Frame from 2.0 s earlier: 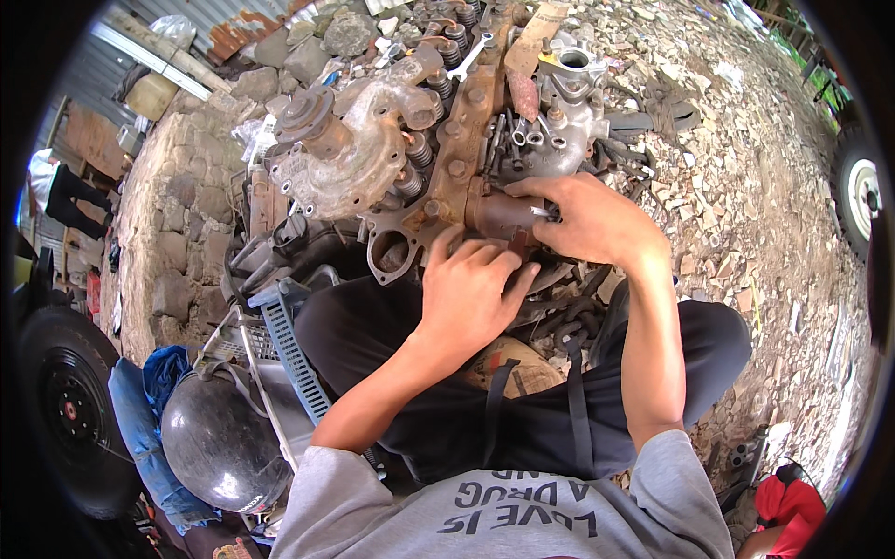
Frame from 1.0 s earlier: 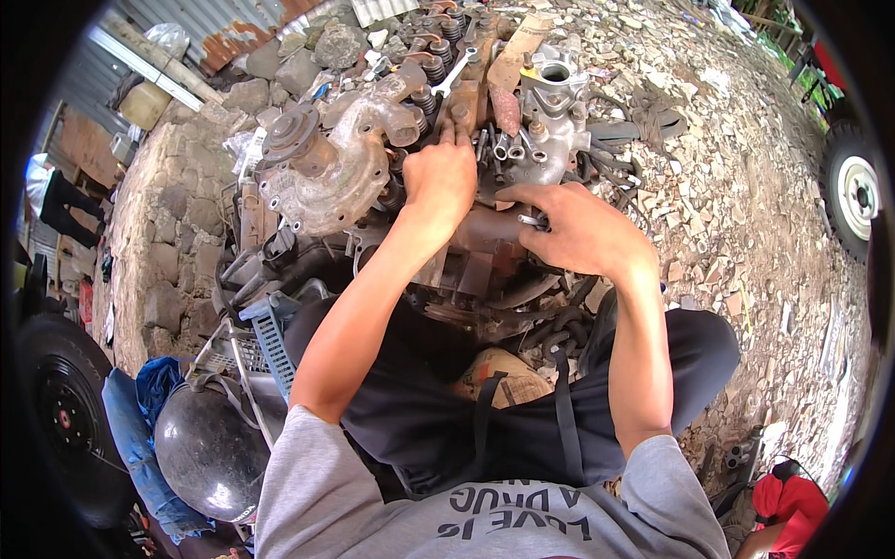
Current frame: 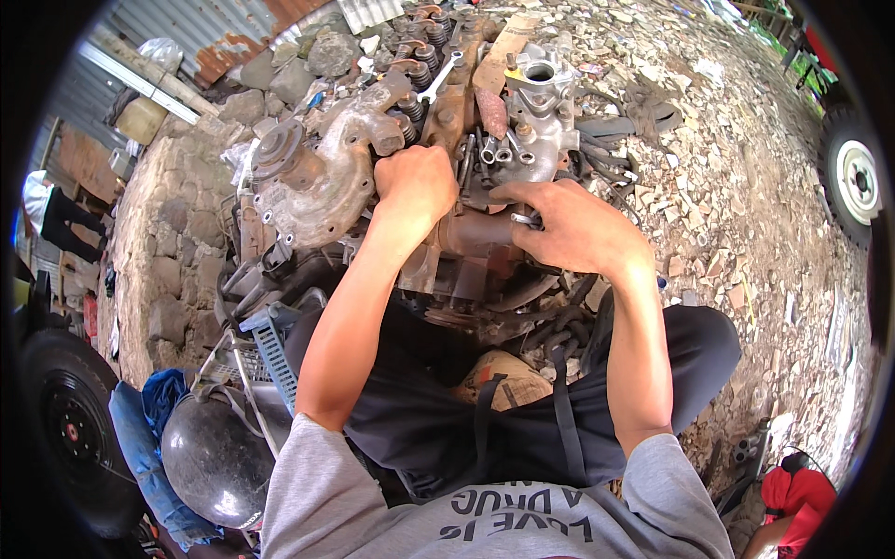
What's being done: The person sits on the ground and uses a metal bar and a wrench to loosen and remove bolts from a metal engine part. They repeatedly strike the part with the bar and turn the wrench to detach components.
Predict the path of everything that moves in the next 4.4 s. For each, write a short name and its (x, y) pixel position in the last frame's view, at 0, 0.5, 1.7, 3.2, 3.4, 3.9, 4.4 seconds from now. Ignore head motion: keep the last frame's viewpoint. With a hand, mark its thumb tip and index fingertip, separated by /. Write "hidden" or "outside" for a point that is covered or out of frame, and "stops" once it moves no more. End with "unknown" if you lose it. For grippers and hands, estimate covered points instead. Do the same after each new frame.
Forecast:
black-handled flat screwdriver: (524, 218) (525, 216) (547, 195) (568, 201) (539, 207) (530, 194) (410, 129)
left hand: (437, 176)/(429, 177) (430, 220)/(424, 223) (468, 225)/(452, 205) (423, 216)/(455, 238) (453, 236)/(466, 247) (317, 156)/(258, 151) (354, 165)/(331, 155)
right hand: (517, 228)/(501, 196) (524, 228)/(506, 194) (514, 152)/(503, 162) (665, 142)/(648, 114) (640, 138)/(618, 128) (524, 109)/(511, 139) (378, 153)/(402, 105)

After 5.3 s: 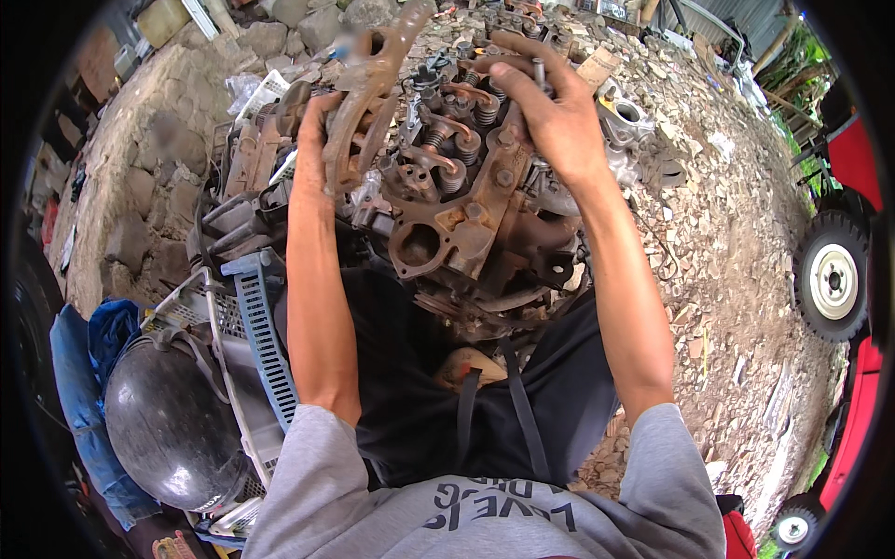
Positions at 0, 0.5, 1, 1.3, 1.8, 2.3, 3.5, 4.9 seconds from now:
rusty metal water pump housing with pulley hub: (364, 105) (346, 181) (425, 219) (444, 220) (461, 228) stops
black-handled flat screwdriver: (540, 75) (519, 133) (536, 181) (543, 189) (546, 204) (570, 191) (604, 257) (578, 225)
left hand: (334, 94)/(366, 98) (316, 122)/(334, 118) (427, 159)/(409, 152) (434, 171)/(410, 163) (437, 181)/(389, 149) (426, 181)/(407, 150) (445, 165)/(437, 137) (450, 161)/(440, 132)
right hand: (497, 73)/(496, 48) (444, 170)/(462, 57) (496, 209)/(499, 144) (507, 210)/(513, 152) (523, 227)/(519, 166) (548, 200)/(550, 152) (754, 308)/(670, 328) (648, 184)/(615, 244)

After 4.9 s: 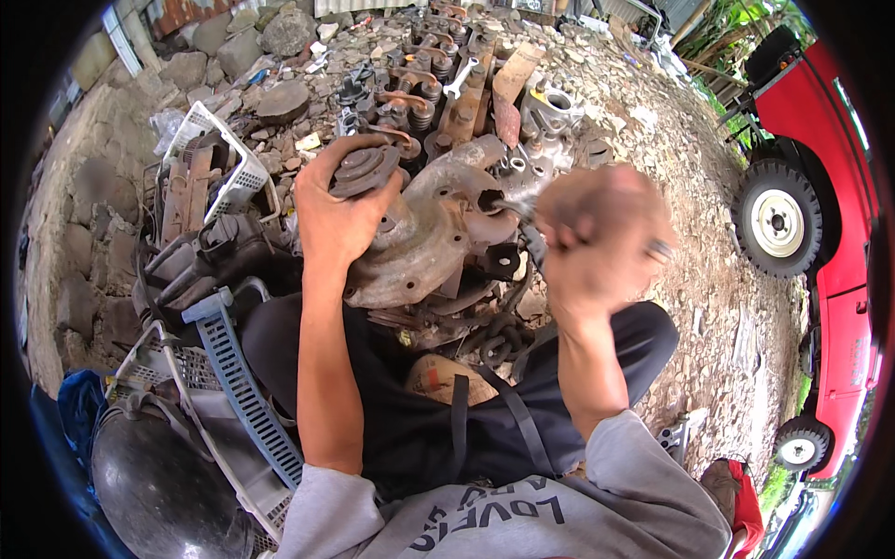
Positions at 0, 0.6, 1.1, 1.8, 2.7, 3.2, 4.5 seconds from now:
black-handled flat screwdriver: (538, 214) (513, 206) (583, 226) (552, 232) (511, 215) (485, 279) (502, 262)
left hand: (392, 171)/(378, 143) (396, 172)/(383, 145) (385, 173)/(371, 150) (400, 173)/(387, 147) (412, 172)/(393, 145) stops
right hand: (601, 166)/(575, 225) (571, 182)/(549, 234) (713, 208)/(660, 252) (546, 196)/(554, 255) (576, 235)/(586, 269) (503, 421)/(530, 385) (463, 353)/(512, 348)

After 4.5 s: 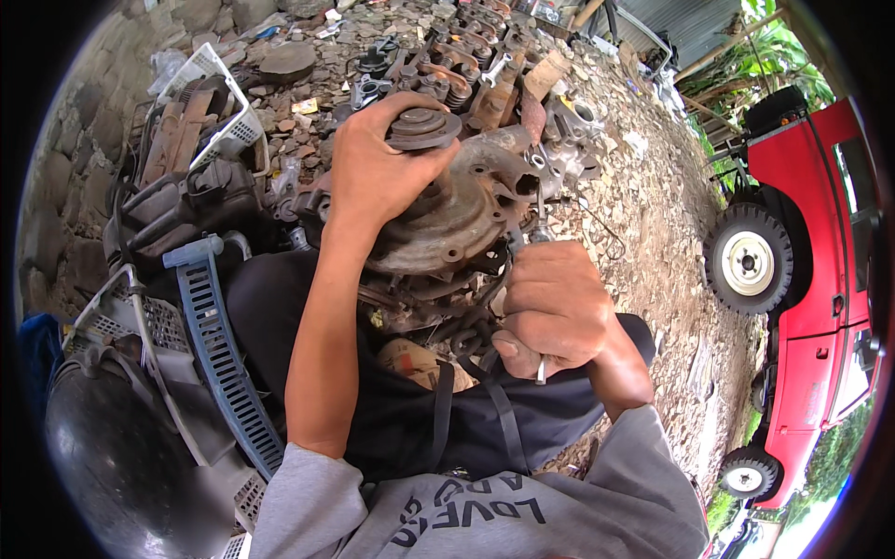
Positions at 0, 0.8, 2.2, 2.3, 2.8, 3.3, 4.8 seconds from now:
rusty metal water pump housing with pulley hub: (447, 207) (442, 205) (428, 182) (424, 182) (424, 179) (407, 169) (408, 184)
black-handled flat screwdriver: (540, 245) (527, 243) (572, 230) (570, 241) (527, 235) (515, 264) (605, 235)
left hand: (451, 143)/(437, 114) (443, 144)/(434, 116) (426, 112)/(413, 92) (424, 111)/(411, 90) (428, 111)/(411, 89) (410, 106)/(398, 85) (403, 118)/(400, 92)
right hand: (491, 329)/(538, 328) (470, 326)/(515, 330) (596, 228)/(576, 245) (592, 234)/(575, 248) (468, 279)/(498, 276) (500, 270)/(530, 241) (613, 239)/(595, 227)

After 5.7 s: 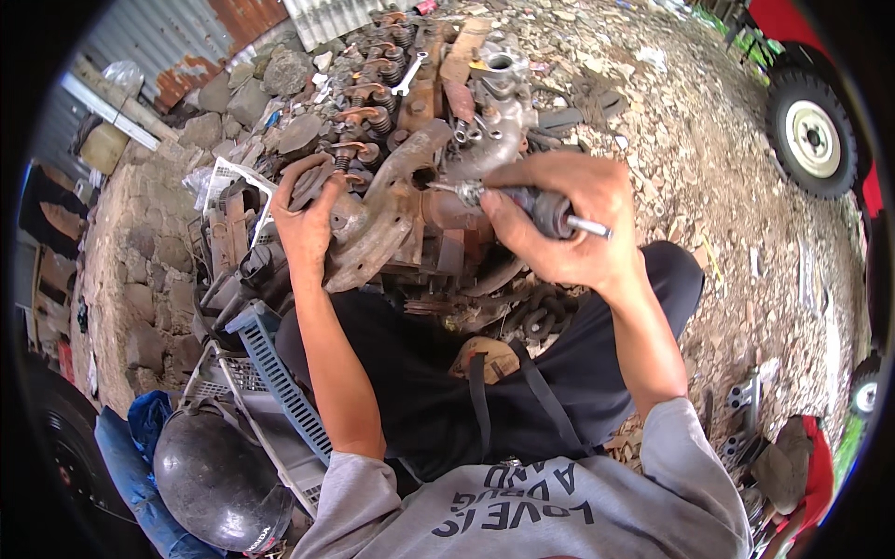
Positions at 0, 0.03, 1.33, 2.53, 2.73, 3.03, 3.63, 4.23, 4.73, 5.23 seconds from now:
black-handled flat screwdriver: (515, 204) (505, 206) (461, 191) (571, 193) (572, 112) (590, 82) (570, 114) (581, 98) (561, 111) (575, 137)
left hand: (340, 178)/(328, 162) (341, 177)/(329, 162) (357, 173)/(342, 156) stops
right hand: (491, 202)/(500, 182) (485, 207)/(495, 188) (445, 199)/(452, 172) (562, 148)/(563, 179) (553, 58)/(559, 105) (593, 27)/(595, 64) (564, 77)/(562, 90) (567, 72)/(567, 91) (557, 86)/(552, 85) (581, 93)/(552, 99)

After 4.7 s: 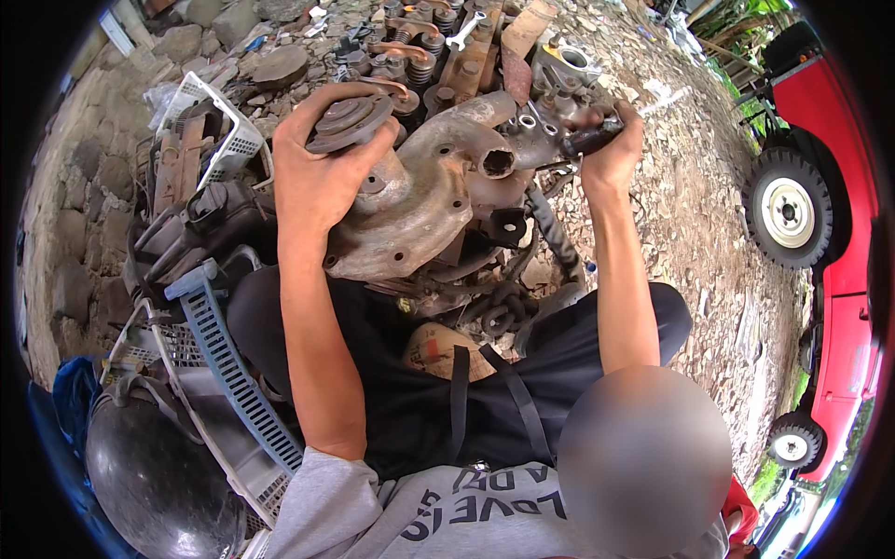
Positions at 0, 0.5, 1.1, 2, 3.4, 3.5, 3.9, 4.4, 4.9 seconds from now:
black-handled flat screwdriver: (610, 129) (632, 165) (655, 165) (666, 208) (652, 202) (610, 191) (564, 223) (500, 271) (713, 263)
left hand: (392, 127)/(377, 100) (383, 127)/(370, 103) (377, 126)/(361, 101) (385, 129)/(369, 102) (378, 131)/(364, 103) (380, 129)/(366, 101) (383, 126)/(371, 96) (375, 125)/(364, 98) (364, 124)/(352, 99)
right hand: (618, 104)/(608, 100) (657, 128)/(620, 119) (704, 160)/(642, 152) (794, 236)/(699, 213) (767, 235)/(661, 227) (695, 205)/(582, 198) (596, 239)/(528, 219) (476, 349)/(488, 301) (773, 293)/(699, 274)

